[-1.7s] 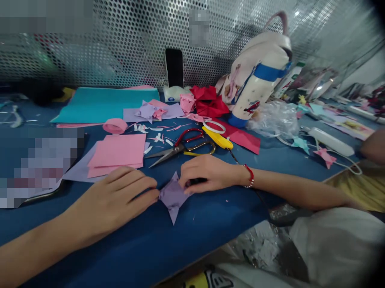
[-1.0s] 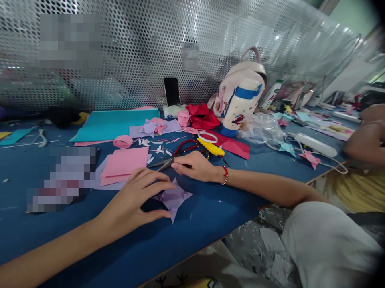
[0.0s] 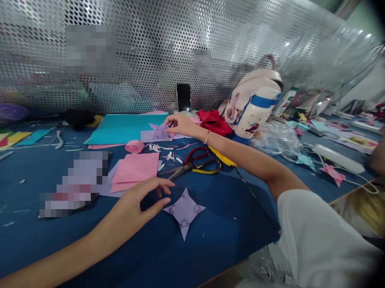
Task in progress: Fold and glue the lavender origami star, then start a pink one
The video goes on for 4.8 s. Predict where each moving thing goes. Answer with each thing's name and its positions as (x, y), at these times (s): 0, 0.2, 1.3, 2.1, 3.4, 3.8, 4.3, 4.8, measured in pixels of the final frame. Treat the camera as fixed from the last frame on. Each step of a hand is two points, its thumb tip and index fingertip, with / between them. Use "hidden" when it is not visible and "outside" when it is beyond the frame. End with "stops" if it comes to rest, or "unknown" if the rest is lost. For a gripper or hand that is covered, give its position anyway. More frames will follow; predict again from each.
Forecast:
lavender origami star: (185, 210) (185, 210) (180, 220) (180, 218) (173, 177) (170, 175) stops
lavender origami star: (159, 131) (170, 137) (203, 167) (200, 164) (204, 167) (208, 162) (184, 184) (165, 172)
left hand: (168, 197)/(172, 187) (164, 185)/(165, 180) (173, 210)/(180, 196) (173, 220)/(172, 201) (176, 177)/(173, 179) (170, 175)/(170, 171) (169, 173)/(169, 172) unknown
right hand: (163, 131)/(163, 129) (175, 138)/(172, 136) (213, 164)/(200, 161) (209, 164)/(201, 157) (201, 169)/(195, 153) (215, 166)/(198, 157) (188, 176)/(178, 153) (172, 163)/(173, 155)

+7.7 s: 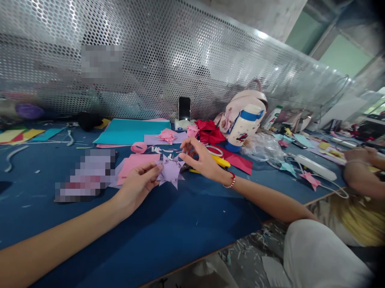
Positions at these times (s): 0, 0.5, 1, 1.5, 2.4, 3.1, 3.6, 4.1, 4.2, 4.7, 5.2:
lavender origami star: (170, 173) (166, 170) (168, 169) (166, 170) (167, 174) (166, 172) (167, 172) (168, 171) (168, 171) (168, 170) (163, 165)
lavender origami star: (172, 170) (169, 167) (170, 166) (168, 165) (167, 166) (167, 167) (169, 168) (170, 167) (170, 167) (169, 166) (166, 161)
left hand: (159, 162)/(161, 162) (157, 160)/(158, 160) (169, 164)/(162, 160) (168, 162)/(163, 166) (175, 166)/(164, 170) (171, 163)/(164, 166) (170, 162)/(160, 162) (174, 170)/(160, 161) (174, 171)/(161, 162) (170, 163)/(166, 162) (161, 155)/(159, 159)
right hand: (177, 155)/(180, 150) (167, 167)/(176, 164) (166, 166)/(174, 164) (162, 166)/(170, 164) (168, 166)/(172, 165) (163, 168)/(170, 163) (165, 166)/(171, 162) (165, 166)/(172, 162) (165, 166)/(172, 163) (167, 165)/(172, 163) (174, 163)/(177, 158)

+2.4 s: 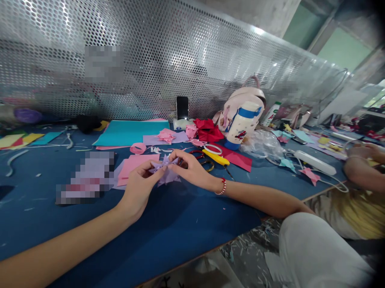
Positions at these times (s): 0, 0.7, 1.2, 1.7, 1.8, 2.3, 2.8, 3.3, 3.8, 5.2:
lavender origami star: (166, 174) (165, 172) (166, 171) (167, 171) (167, 171) (167, 170) (162, 165) (162, 166) (163, 171) (163, 167)
left hand: (173, 166)/(163, 170) (169, 163)/(162, 166) (168, 162)/(159, 162) (173, 170)/(159, 162) (173, 170)/(159, 162) (169, 163)/(165, 162) (160, 156)/(158, 159) (169, 166)/(161, 160) (172, 168)/(164, 165) (160, 161)/(156, 161)
right hand: (167, 166)/(171, 165) (162, 169)/(169, 162) (164, 166)/(170, 162) (164, 166)/(170, 162) (164, 166)/(171, 162) (165, 165)/(171, 163) (173, 163)/(175, 158) (170, 167)/(173, 165) stops

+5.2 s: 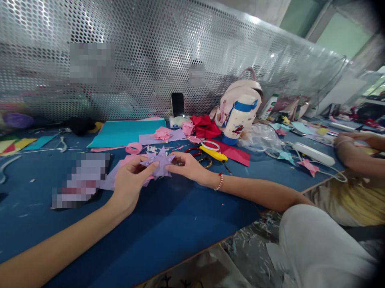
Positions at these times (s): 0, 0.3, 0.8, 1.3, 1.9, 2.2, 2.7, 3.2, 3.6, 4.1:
left hand: (157, 160)/(152, 161) (157, 159)/(156, 163) (153, 156)/(153, 157) (155, 158)/(154, 161) (152, 156)/(153, 157) (152, 155)/(152, 159) (156, 157)/(155, 161) (163, 162)/(154, 164) (155, 157)/(153, 162) (165, 165)/(157, 165)
right hand: (159, 168)/(167, 165) (162, 165)/(172, 166) (163, 166)/(167, 159) (162, 166)/(169, 162) (167, 159)/(170, 160) (170, 161)/(171, 159) (171, 164)/(172, 161) (168, 162)/(171, 162) (166, 163)/(172, 162) (172, 164)/(176, 161)

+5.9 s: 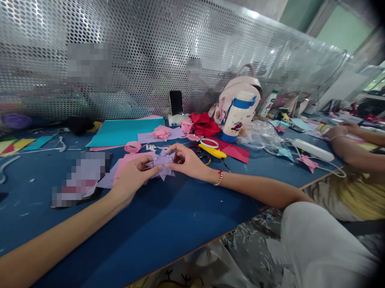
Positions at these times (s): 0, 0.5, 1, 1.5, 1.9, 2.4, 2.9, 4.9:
lavender origami star: (164, 162) (162, 161) (164, 164) (167, 167) (164, 164) (164, 164) (163, 164) (174, 151)
left hand: (166, 163)/(160, 163) (168, 166)/(160, 162) (167, 162)/(152, 170) (169, 168)/(163, 166) (166, 163)/(157, 160) (165, 165)/(157, 161) (161, 159)/(159, 161) (161, 162)/(160, 160)
right hand: (165, 166)/(167, 155) (162, 164)/(173, 162) (161, 165)/(170, 163) (161, 167)/(169, 166) (163, 166)/(171, 163) (165, 164)/(170, 161) (167, 162)/(167, 153) (176, 143)/(177, 142)

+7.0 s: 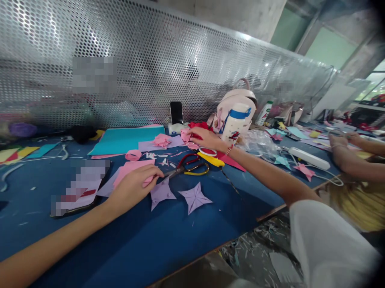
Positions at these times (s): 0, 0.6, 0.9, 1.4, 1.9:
green and white glue stick: hidden hidden hidden (197, 116) (167, 133)
left hand: (155, 175)/(162, 177) (156, 181)/(164, 182) (155, 177)/(162, 181) (149, 173)/(155, 176) (150, 159)/(144, 136)
right hand: (188, 139)/(184, 137) (202, 129)/(204, 124) unknown

